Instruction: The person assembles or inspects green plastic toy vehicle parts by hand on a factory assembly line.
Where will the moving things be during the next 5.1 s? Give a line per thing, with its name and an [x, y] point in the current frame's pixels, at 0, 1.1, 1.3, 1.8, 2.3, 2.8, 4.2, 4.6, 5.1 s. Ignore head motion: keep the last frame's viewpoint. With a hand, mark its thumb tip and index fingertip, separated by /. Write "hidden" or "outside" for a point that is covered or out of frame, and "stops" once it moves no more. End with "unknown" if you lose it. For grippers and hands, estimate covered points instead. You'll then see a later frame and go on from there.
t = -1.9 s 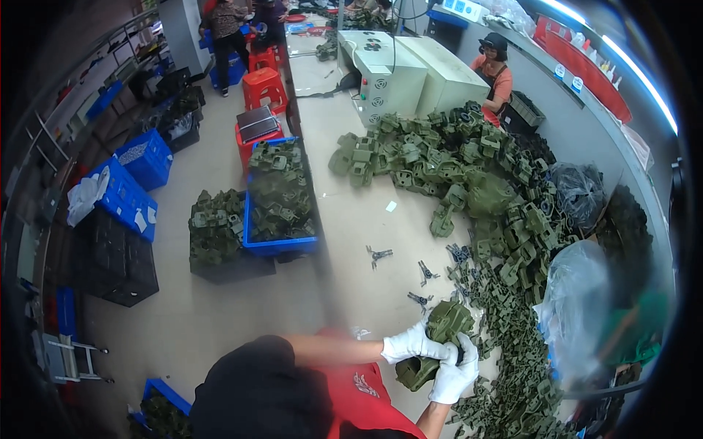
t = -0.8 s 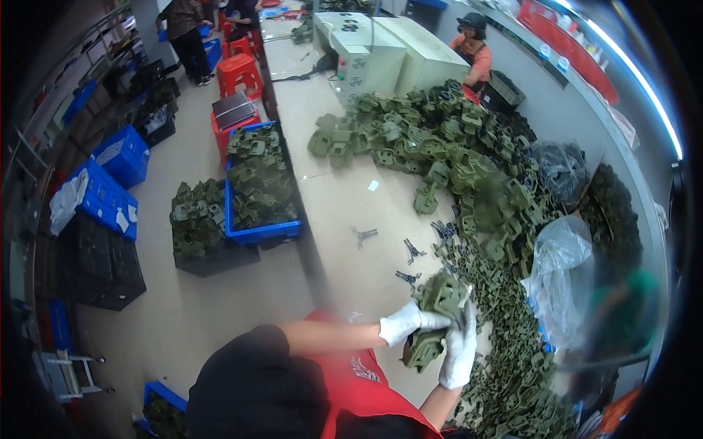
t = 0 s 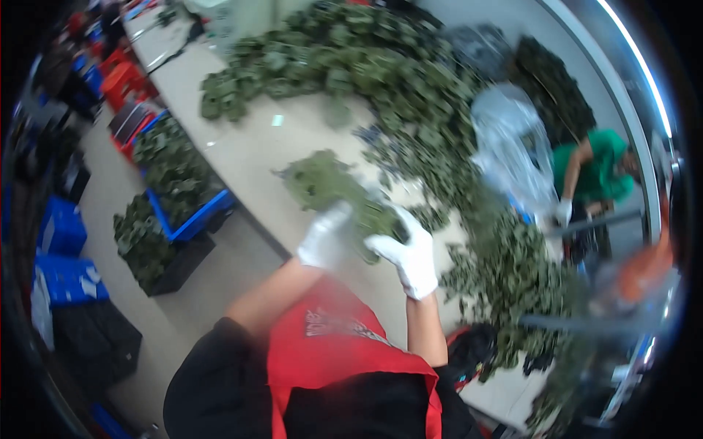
green plastic toy truck body: [343, 203] [383, 279] [385, 267] [384, 279] [386, 281] [388, 280] [388, 272] [392, 267] [378, 291]
left hand: [346, 202]/[363, 183] [378, 298]/[388, 266] [378, 295]/[382, 246] [382, 307]/[389, 262] [384, 301]/[386, 257] [388, 302]/[382, 262] [376, 301]/[377, 270] [384, 287]/[383, 266] [366, 314]/[361, 271]
right hand: [371, 243]/[383, 209] [388, 284]/[395, 250] [383, 282]/[393, 239] [386, 299]/[394, 259] [397, 291]/[408, 269] [403, 288]/[401, 255] [376, 290]/[391, 259] [394, 274]/[399, 247] [384, 315]/[384, 270]

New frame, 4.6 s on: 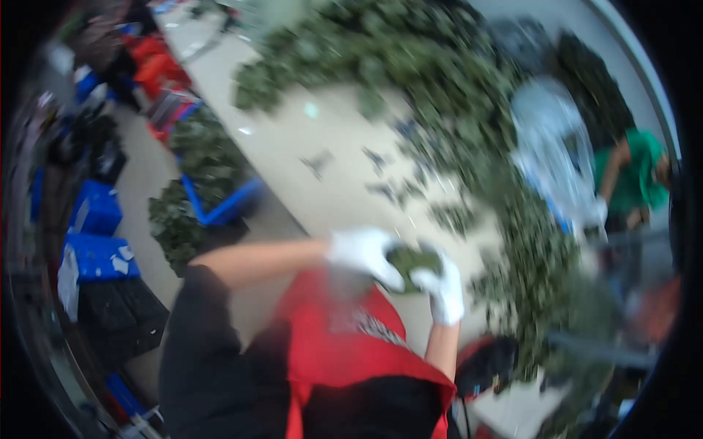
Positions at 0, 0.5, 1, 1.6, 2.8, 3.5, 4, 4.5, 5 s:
green plastic toy truck body: [411, 266] [395, 289] [392, 276] [412, 274] [389, 282] [449, 264] [519, 266] [574, 305] hidden
left hand: [399, 286]/[403, 263] [378, 312]/[379, 267] [381, 294]/[389, 257] [387, 280]/[397, 240] [384, 299]/[401, 256] [429, 299]/[442, 271] [442, 269]/[440, 236] [387, 242]/[386, 233] [348, 204]/[346, 193]
right hand: [412, 273]/[421, 244] [397, 316]/[404, 268] [392, 291]/[412, 257] [445, 298]/[451, 277] [378, 321]/[399, 264] [454, 255]/[460, 241] [538, 259]/[534, 253] [598, 310]/[592, 302] [575, 299]/[578, 302]

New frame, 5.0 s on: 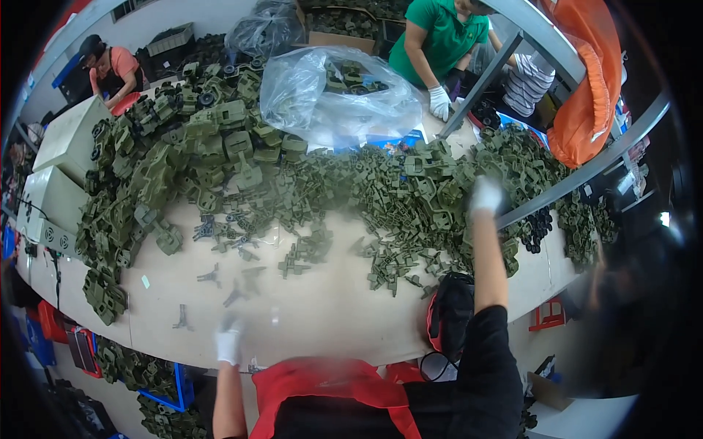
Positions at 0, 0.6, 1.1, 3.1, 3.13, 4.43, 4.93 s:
green plastic toy truck body: hidden hidden hidden [385, 218] [402, 210] [447, 158] [442, 157]
left hand: [238, 313]/[231, 304] [160, 265]/[145, 261] [172, 287]/[158, 281] [367, 267]/[337, 224] [366, 269]/[338, 226] [289, 295]/[286, 288] [289, 295]/[286, 289]
right hand: [494, 182]/[499, 180] [419, 272]/[420, 265] [518, 197]/[528, 189] [386, 220]/[386, 199] [398, 208]/[397, 193] [463, 137]/[469, 136] [463, 138]/[468, 130]

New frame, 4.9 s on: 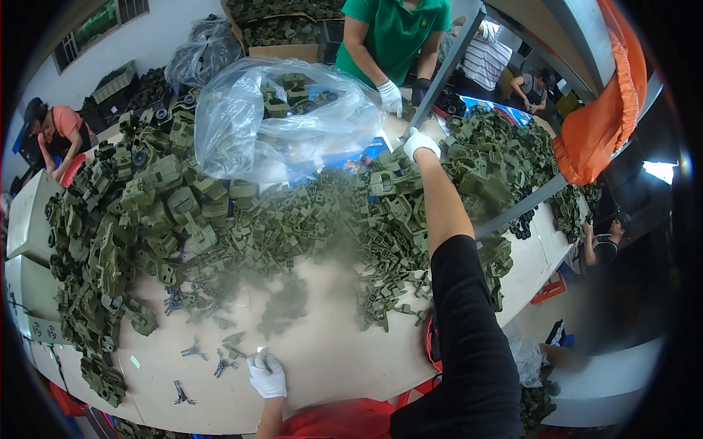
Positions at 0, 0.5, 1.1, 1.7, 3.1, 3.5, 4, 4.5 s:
green plastic toy truck body: hidden hidden hidden hidden hidden [156, 321] [300, 352] [309, 362]
right hand: [409, 141]/[413, 131] [405, 139]/[408, 134] [405, 142]/[410, 135] [397, 137]/[408, 130] [316, 371]/[311, 359] [300, 380]/[294, 358] [308, 360]/[303, 350] [314, 368]/[308, 363]

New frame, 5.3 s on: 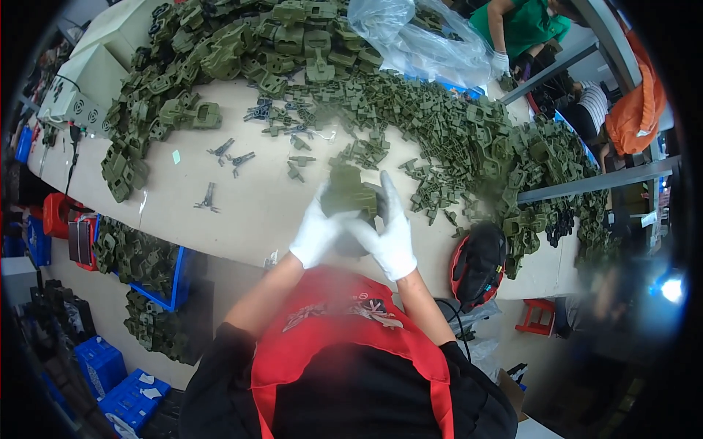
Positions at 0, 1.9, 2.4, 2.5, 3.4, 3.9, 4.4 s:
green plastic toy truck body: [350, 203] [312, 207] [319, 216] [328, 217] [338, 228] stops
long green plastic side panel: hidden [384, 191] [365, 194] stops
small green plastic fitting: hidden hidden [396, 165] [375, 181] hidden hidden hidden
left hand: [355, 210]/[346, 181] [313, 225]/[319, 200] [329, 208]/[325, 194] [338, 206]/[332, 189] [353, 236]/[341, 211] [353, 234]/[334, 215] [340, 225]/[342, 207]
right hand: [353, 221]/[381, 175] [358, 228]/[365, 214] [390, 174]/[398, 170] [374, 186]/[384, 181] [357, 213]/[364, 211] [353, 210]/[358, 210] [368, 171]/[366, 164]

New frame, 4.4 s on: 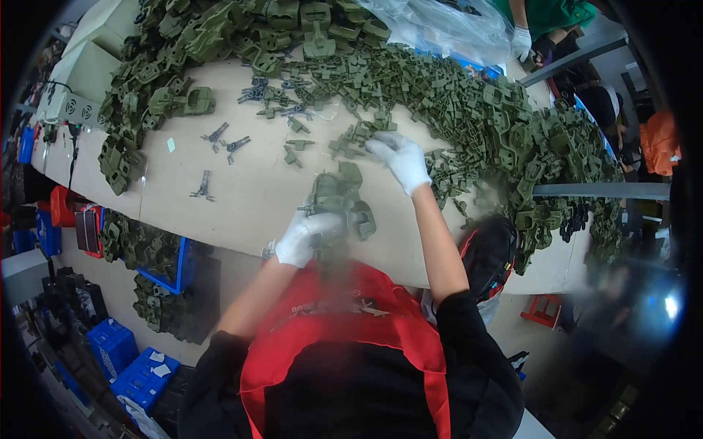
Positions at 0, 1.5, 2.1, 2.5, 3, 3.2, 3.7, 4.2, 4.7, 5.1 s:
green plastic toy truck body: [331, 219] [298, 204] [302, 202] [319, 211] [313, 202] [308, 201] [344, 232] [358, 265] [368, 247] [365, 247]
long green plastic side panel: [357, 201] [357, 201] [331, 202] [318, 220] hidden hidden hidden hidden hidden hidden
left hand: [335, 222]/[339, 198] [315, 220]/[319, 207] [289, 203]/[310, 185] [285, 220]/[314, 177] [311, 204]/[325, 181] [307, 202]/[323, 176] [324, 269]/[317, 236] [359, 297]/[345, 235] [329, 259]/[315, 196] [342, 260]/[328, 215]
right hand: [369, 157]/[369, 148] [336, 229]/[339, 226] [333, 201]/[336, 184] [340, 206]/[336, 182] [350, 195]/[348, 169] [341, 236]/[347, 199] [366, 255]/[370, 215] [364, 300]/[363, 251] [393, 233]/[396, 211] [398, 235]/[407, 211]

